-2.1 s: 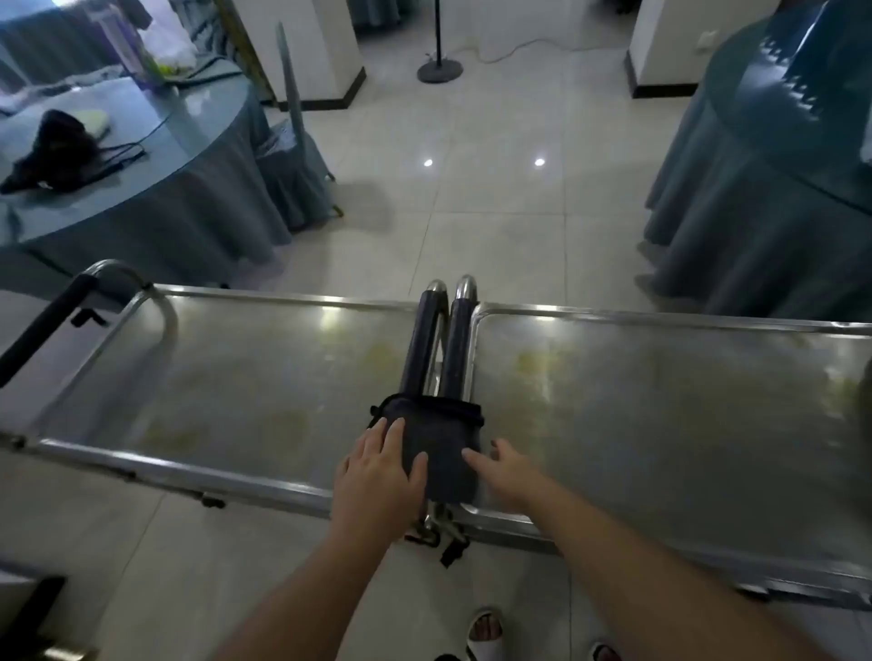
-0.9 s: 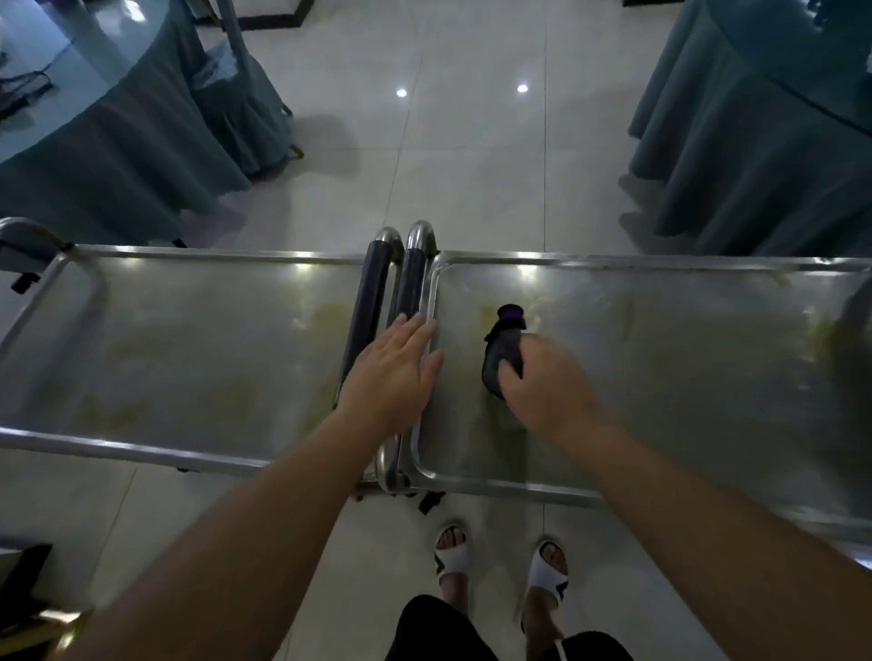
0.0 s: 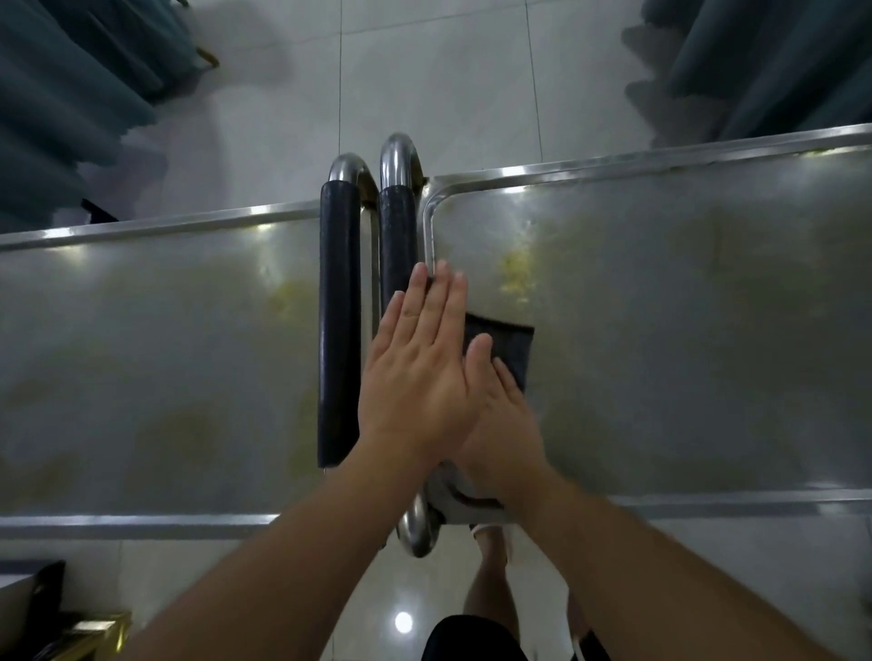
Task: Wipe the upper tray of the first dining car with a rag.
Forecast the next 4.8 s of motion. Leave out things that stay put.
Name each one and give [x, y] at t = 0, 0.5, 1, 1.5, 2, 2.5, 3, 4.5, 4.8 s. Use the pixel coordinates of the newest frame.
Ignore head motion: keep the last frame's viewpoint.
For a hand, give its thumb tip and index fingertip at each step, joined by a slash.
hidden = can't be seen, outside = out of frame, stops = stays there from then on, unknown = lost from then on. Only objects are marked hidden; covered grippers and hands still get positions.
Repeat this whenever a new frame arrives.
dark grey rag: [480, 371] [470, 217] [533, 432] [560, 202] [607, 362] [674, 305] [685, 238] [846, 380] [773, 430]
left hand: [477, 333]/[451, 271] [469, 324]/[446, 266] [467, 330]/[441, 272] [473, 328]/[440, 271] [472, 332]/[436, 276] [473, 330]/[438, 274] [457, 334]/[430, 277] [459, 343]/[438, 276] [462, 338]/[441, 272]
right hand: [436, 412]/[448, 354] [439, 240]/[444, 201] [511, 495]/[512, 431] [516, 233]/[531, 184] [564, 412]/[578, 349] [624, 344]/[639, 290] [632, 261]/[650, 216] [790, 411]/[798, 354] [715, 470]/[735, 405]

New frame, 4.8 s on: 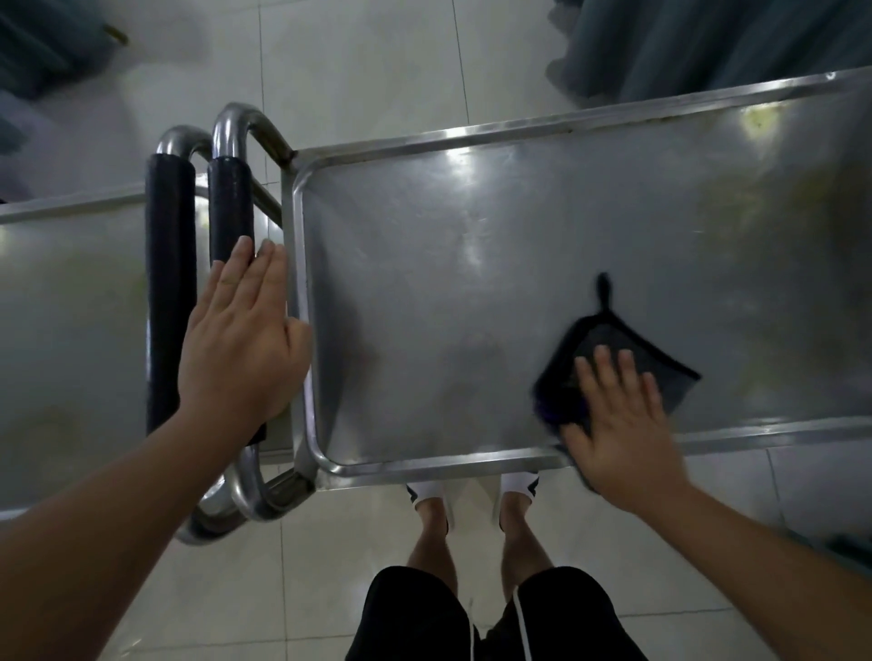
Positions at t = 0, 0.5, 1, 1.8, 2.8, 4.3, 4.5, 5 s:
dark grey rag: [608, 382] [347, 407] [641, 340] [470, 294] [461, 241] [498, 148] [366, 171] [346, 301]
right hand: [568, 424]/[586, 362] [330, 458]/[329, 396] [594, 347]/[629, 301] [435, 331]/[436, 268] [427, 275]/[425, 216] [455, 142]/[488, 111] [320, 177]/[339, 133] [293, 343]/[301, 285]

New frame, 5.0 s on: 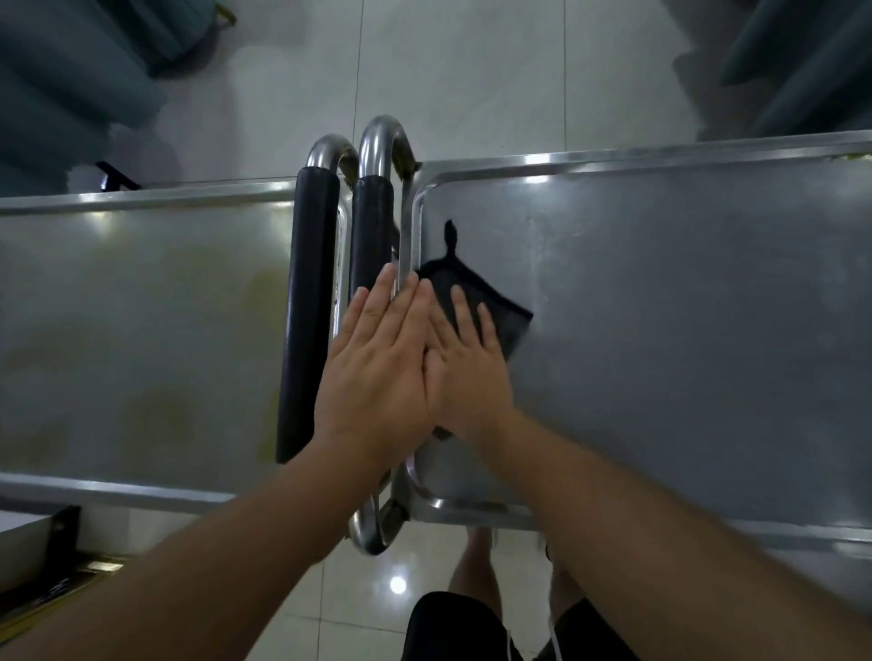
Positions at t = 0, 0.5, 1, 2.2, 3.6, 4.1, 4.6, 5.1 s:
dark grey rag: [466, 327] [540, 445] [733, 473] outside outside outside outside outside
left hand: [429, 344]/[417, 281] [430, 347]/[417, 278] [456, 367]/[459, 317] [804, 398]/[773, 345] [736, 342]/[708, 291] [716, 344]/[695, 291] [715, 350]/[693, 293] [720, 350]/[693, 294]
right hand: [407, 365]/[421, 304] [492, 497]/[505, 427] [666, 473]/[714, 416] outside outside [867, 313]/outside outside [830, 221]/[840, 152]

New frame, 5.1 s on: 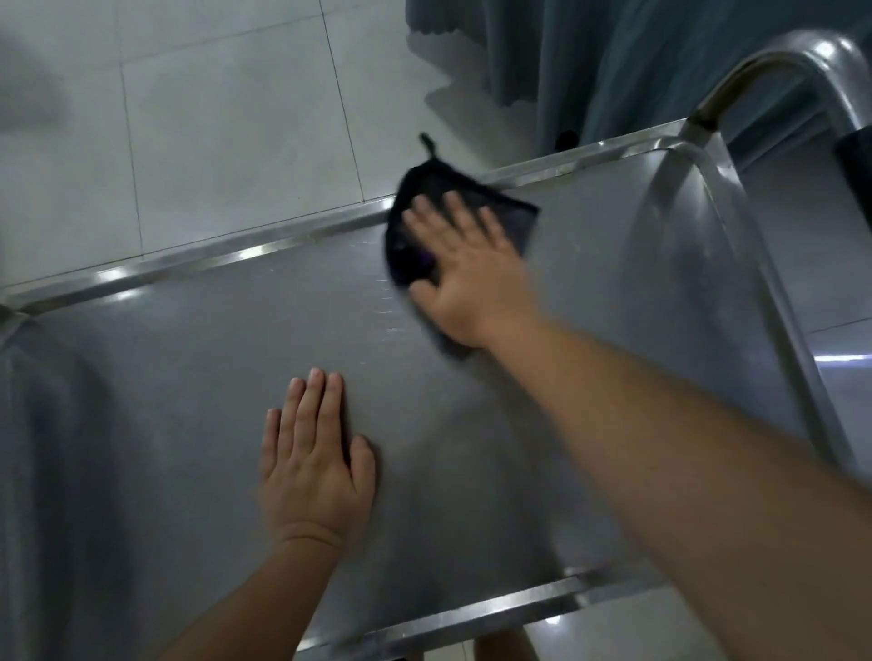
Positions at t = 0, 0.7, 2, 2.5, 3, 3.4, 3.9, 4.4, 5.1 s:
dark grey rag: [456, 243] [324, 285] [759, 344] [749, 504] [672, 190] [755, 441] [575, 248] [613, 452] [447, 248]
right hand: [416, 284]/[414, 213] [301, 343]/[273, 278] [734, 357]/[792, 307] [689, 523]/[743, 465] [619, 204]/[655, 149] [696, 469]/[734, 403] [530, 294]/[546, 224] [569, 498]/[588, 418] [399, 281]/[423, 215]

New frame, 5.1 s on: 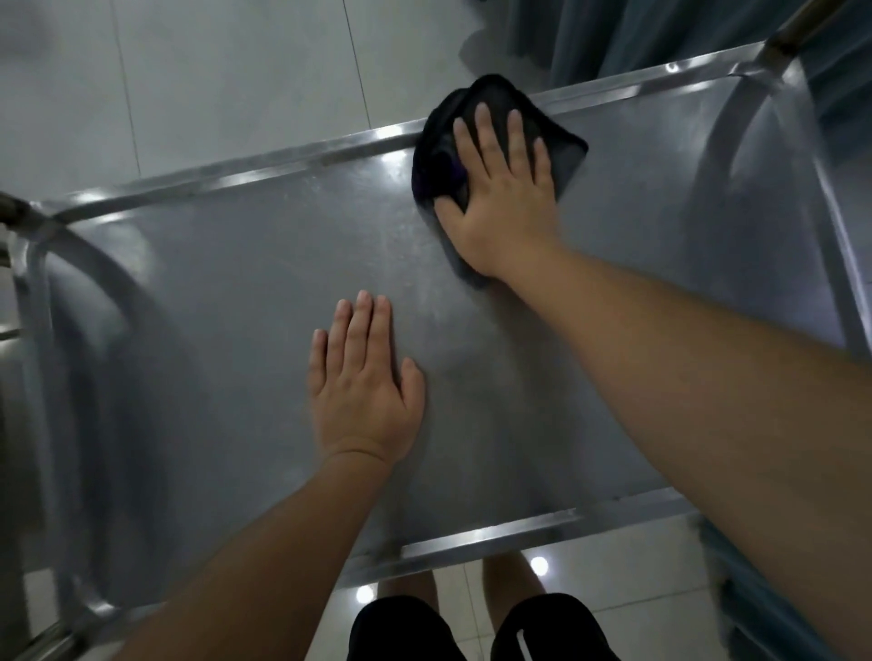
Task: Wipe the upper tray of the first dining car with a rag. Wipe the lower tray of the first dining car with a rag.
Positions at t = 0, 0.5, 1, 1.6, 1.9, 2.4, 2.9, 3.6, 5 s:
dark grey rag: [492, 164] [533, 451] [447, 196] [439, 490] [436, 546] outside outside [316, 551] [307, 408]
left hand: [400, 357]/[370, 300] [401, 359]/[371, 302] [402, 357]/[367, 301] [387, 379]/[374, 307] [343, 468]/[344, 409] outside/[293, 608] outside [235, 602]/[221, 583] [214, 519]/[222, 505]
right hand: [441, 198]/[467, 129] [492, 514]/[503, 431] [385, 240]/[422, 166] [420, 554]/[408, 481] [428, 601]/[412, 537] outside/[421, 624] outside [308, 557]/[302, 511] [266, 428]/[275, 386]

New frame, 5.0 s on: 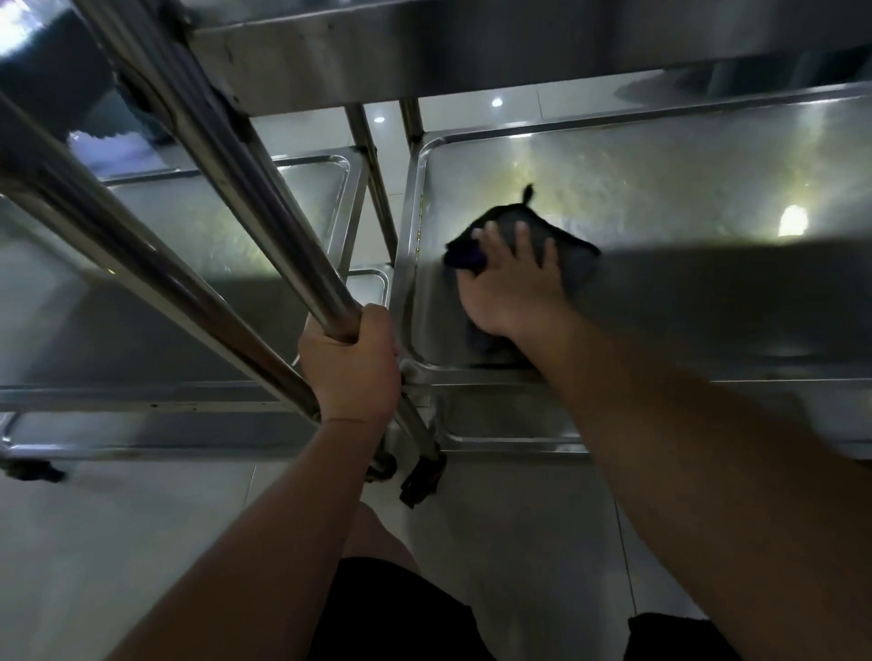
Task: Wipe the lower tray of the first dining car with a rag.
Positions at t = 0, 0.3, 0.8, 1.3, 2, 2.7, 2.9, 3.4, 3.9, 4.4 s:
dark grey rag: [518, 262] [460, 318] [456, 237] [500, 332] [518, 330] [506, 344] [552, 354] [800, 353] outside outside
left hand: [374, 313]/[373, 335] [375, 314]/[368, 337] [375, 312]/[366, 338] [374, 314]/[372, 331] [365, 317]/[369, 328] [363, 306]/[359, 318] [359, 306]/[352, 319] [573, 431]/[549, 418] outside/[865, 318] outside
right hand: [459, 264]/[478, 230] [423, 343]/[411, 296] [408, 237]/[419, 211] [466, 358]/[449, 311] [472, 355]/[466, 304] [462, 393]/[449, 334] [511, 402]/[495, 343] [769, 386]/[727, 329] outside outside

